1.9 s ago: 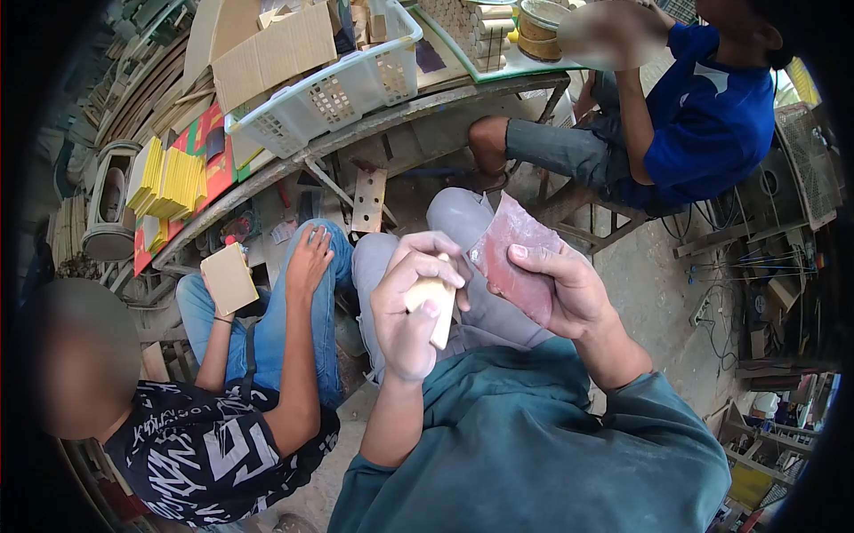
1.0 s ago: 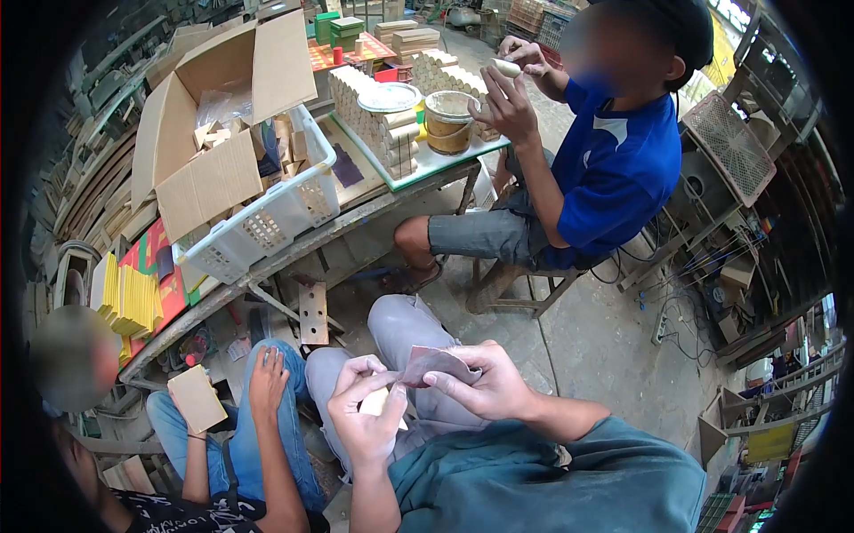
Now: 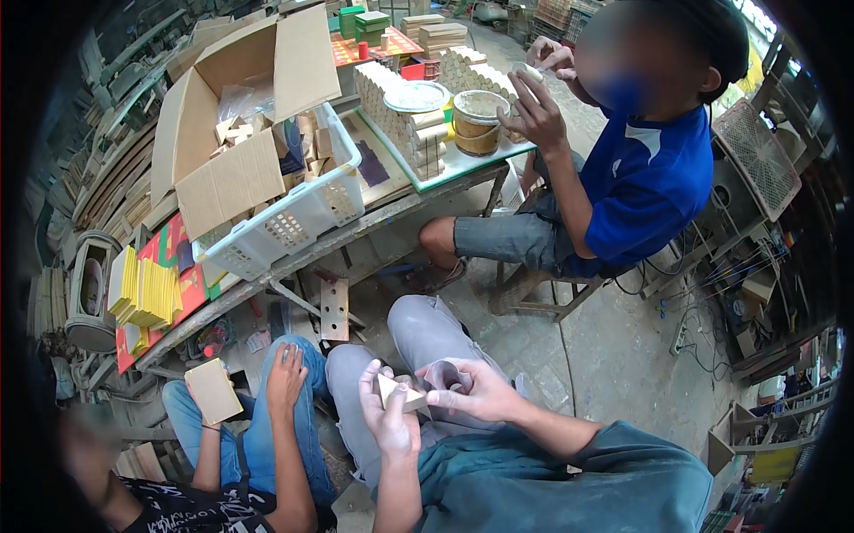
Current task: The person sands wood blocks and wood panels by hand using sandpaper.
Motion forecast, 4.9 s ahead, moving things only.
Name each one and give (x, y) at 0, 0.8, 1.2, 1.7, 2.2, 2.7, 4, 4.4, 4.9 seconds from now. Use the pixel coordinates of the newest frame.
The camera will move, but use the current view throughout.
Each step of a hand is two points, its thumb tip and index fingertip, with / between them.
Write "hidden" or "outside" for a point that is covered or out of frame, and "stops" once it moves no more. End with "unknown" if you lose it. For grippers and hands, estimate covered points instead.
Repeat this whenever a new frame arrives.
triangular pale wood block: (399, 393) (430, 432) (391, 404) (399, 394) (397, 393) (372, 374) (343, 357) (403, 334) (403, 362)
folded reddish sandpaper with printed backing: (443, 377) (460, 393) (452, 362) (479, 384) (450, 376) (433, 354) (376, 315) (461, 306) (457, 372)
left hand: (400, 387)/(380, 364) (454, 437)/(428, 409) (415, 413)/(385, 375) (430, 404)/(386, 357) (419, 397)/(397, 374) (374, 377)/(368, 374) (319, 351)/(336, 335) (366, 313)/(405, 312) (363, 346)/(391, 327)
right hand: (429, 398)/(421, 385) (438, 414)/(431, 392) (436, 367)/(431, 357) (454, 415)/(443, 367) (453, 386)/(447, 365) (429, 364)/(428, 349) (375, 289)/(359, 309) (460, 324)/(441, 302) (459, 402)/(426, 390)

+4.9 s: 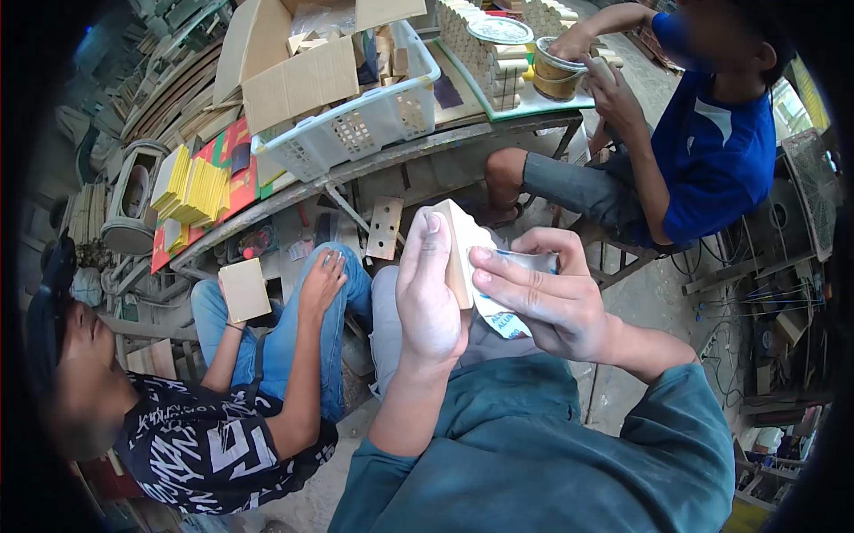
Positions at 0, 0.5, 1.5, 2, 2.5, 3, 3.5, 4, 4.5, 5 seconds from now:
triangular pale wood block: (462, 248) (442, 284) (454, 334) (456, 335) (445, 335) (436, 336) (439, 301) (443, 290) (428, 284) (416, 280)
folded reddish sandpaper with printed backing: (515, 270) (470, 295) (480, 305) (479, 282) (472, 276) (460, 292) (464, 325) (469, 314) (455, 304) (448, 288)
left hand: (424, 222)/(457, 209) (401, 255)/(430, 243) (424, 281)/(462, 280) (422, 289)/(458, 274) (411, 288)/(449, 303) (410, 274)/(444, 280) (404, 263)/(438, 260) (406, 257)/(439, 261) (388, 255)/(424, 249) (375, 254)/(407, 245)
right hand: (509, 309)/(481, 280) (491, 308)/(448, 286) (501, 299)/(460, 303) (498, 296)/(455, 300) (503, 282)/(462, 278) (484, 302)/(445, 309) (495, 330)/(450, 346) (499, 297)/(441, 312) (492, 306)/(429, 321) (491, 286)/(416, 297)

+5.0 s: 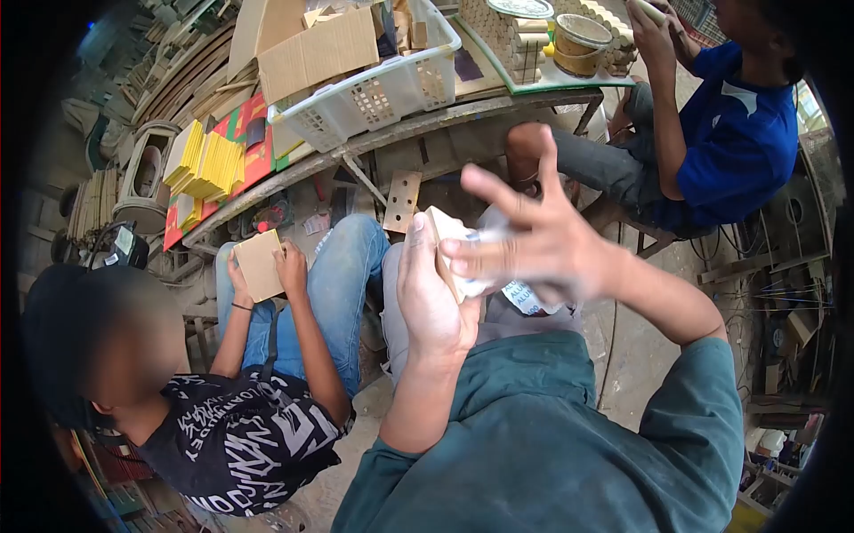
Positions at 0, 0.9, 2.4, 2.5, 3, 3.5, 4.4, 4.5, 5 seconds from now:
triangular pale wood block: (451, 251) (468, 261) (479, 275) (480, 296) (483, 301) (495, 293) (497, 311) (485, 296) (481, 298)
folded reddish sandpaper with printed backing: (487, 259) (483, 225) (499, 301) (508, 278) (514, 284) (525, 258) (513, 275) (503, 307) (505, 288)
left hand: (408, 223)/(443, 213) (427, 224)/(465, 222) (442, 240)/(469, 238) (451, 252)/(482, 255) (456, 255)/(485, 250) (457, 244)/(487, 245) (465, 254)/(500, 264) (460, 253)/(492, 256) (460, 247)/(494, 250)
right hand: (529, 259)/(456, 267) (508, 238)/(457, 230) (522, 308)/(478, 306) (525, 288)/(483, 278) (539, 269)/(489, 267) (542, 263)/(503, 259) (543, 302)/(508, 277) (536, 327)/(498, 309) (538, 310)/(499, 292)

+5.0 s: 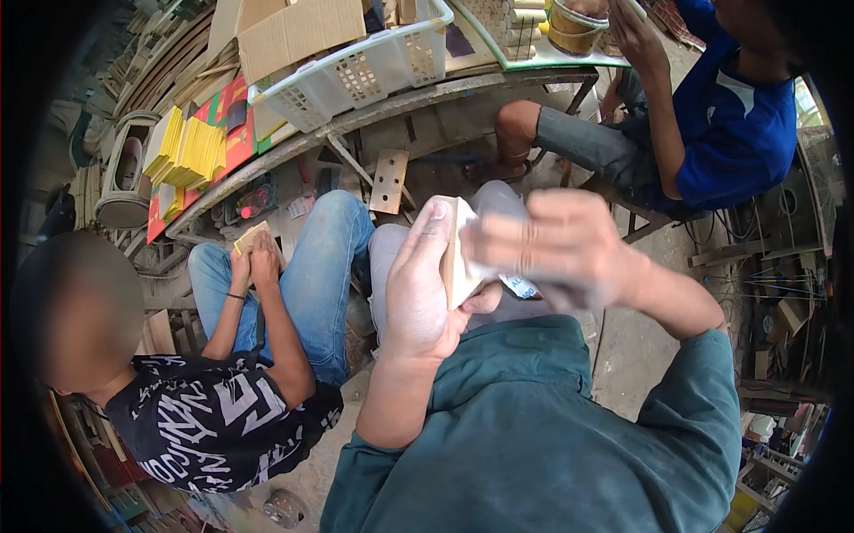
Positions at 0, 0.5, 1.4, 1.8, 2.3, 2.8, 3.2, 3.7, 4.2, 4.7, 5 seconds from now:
triangular pale wood block: (462, 260) (462, 262) (468, 263) (462, 242) (453, 251) (466, 261) (463, 236) (465, 249) (476, 241) (481, 236) (496, 246)
folded reddish sandpaper with printed backing: (488, 248) (488, 232) (490, 221) (488, 284) (484, 245) (492, 231) (487, 270) (493, 213) (496, 191) (575, 161) (528, 149)
left hand: (438, 204)/(475, 208) (439, 198)/(472, 205) (438, 206)/(475, 213) (423, 202)/(455, 202) (428, 201)/(462, 206) (428, 203)/(458, 210) (436, 198)/(466, 207) (428, 193)/(459, 195) (454, 194)/(480, 205) (451, 186)/(489, 204) (466, 191)/(501, 201)
right hand: (526, 275)/(481, 251) (520, 261)/(471, 235) (522, 254)/(481, 227) (532, 294)/(481, 286) (515, 261)/(467, 244) (522, 260)/(482, 234) (525, 284)/(485, 257) (524, 243)/(483, 214) (531, 216)/(495, 186) (552, 185)/(560, 122) (486, 205)/(524, 105)

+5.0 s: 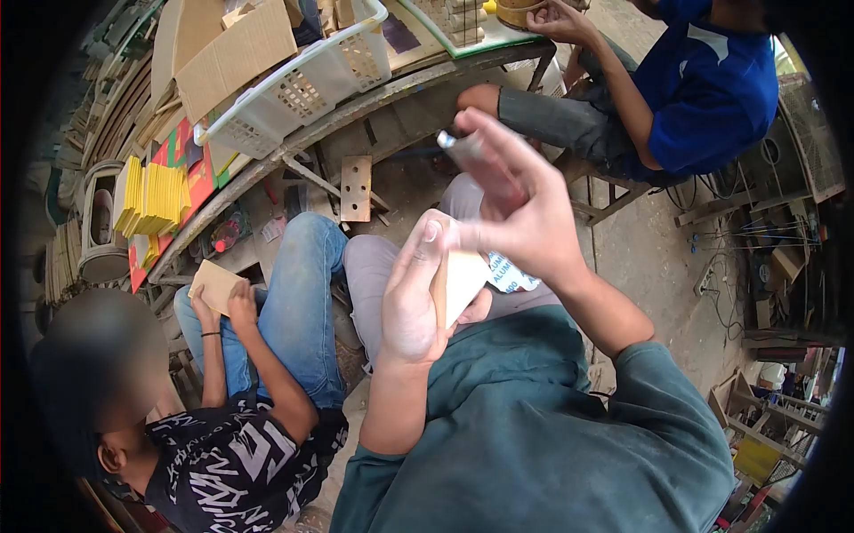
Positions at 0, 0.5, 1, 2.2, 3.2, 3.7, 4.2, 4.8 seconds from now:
triangular pale wood block: (460, 281) (430, 275) (415, 280) (442, 301) (429, 294) (425, 300) (413, 300) (400, 298)
folded reddish sandpaper with printed backing: (482, 169) (515, 154) (491, 253) (505, 265) (490, 261) (483, 265) (469, 266) (497, 229)
left hand: (419, 225)/(460, 230) (387, 225)/(439, 246) (326, 264)/(418, 248) (381, 308)/(442, 268) (373, 300)/(432, 268) (356, 307)/(420, 276) (349, 303)/(412, 276) (323, 292)/(388, 272)
right hand: (440, 246)/(473, 113) (471, 192)/(488, 112) (480, 271)/(484, 245) (464, 282)/(497, 246) (445, 275)/(481, 238) (440, 290)/(473, 251) (426, 281)/(461, 243) (475, 230)/(481, 205)

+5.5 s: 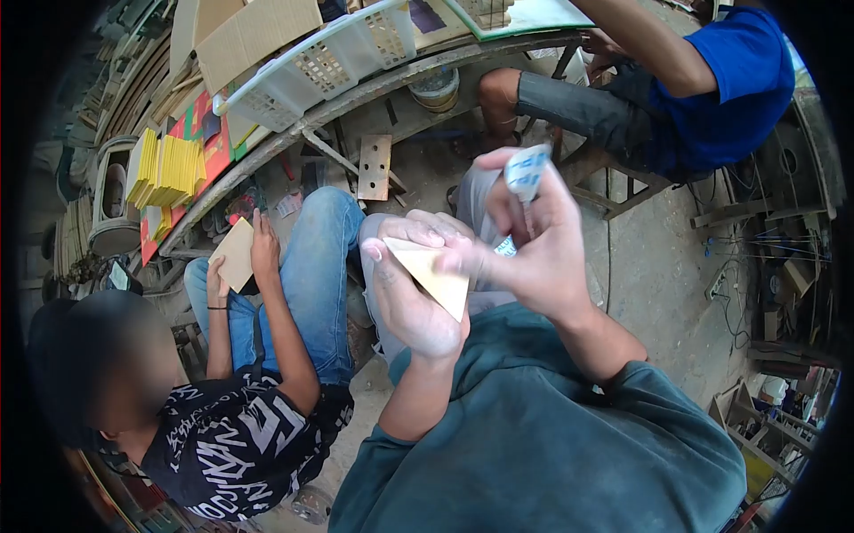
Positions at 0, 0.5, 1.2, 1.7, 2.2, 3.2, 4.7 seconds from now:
triangular pale wood block: (438, 274) (441, 274) (458, 304) (445, 295) (434, 286) (423, 284) (422, 281)
folded reddish sandpaper with printed backing: (526, 177) (540, 202) (508, 279) (499, 270) (484, 271) (514, 201) (533, 149)
left hand: (358, 254)/(432, 248) (371, 231)/(441, 246) (408, 333)/(458, 270) (396, 318)/(444, 261) (370, 309)/(431, 259) (340, 269)/(413, 252) (339, 279)/(408, 257)
right hand: (444, 260)/(473, 169) (552, 237)/(528, 192) (489, 292)/(508, 273) (479, 286)/(502, 268) (469, 281)/(486, 268) (521, 234)/(514, 192) (502, 198)/(527, 131)

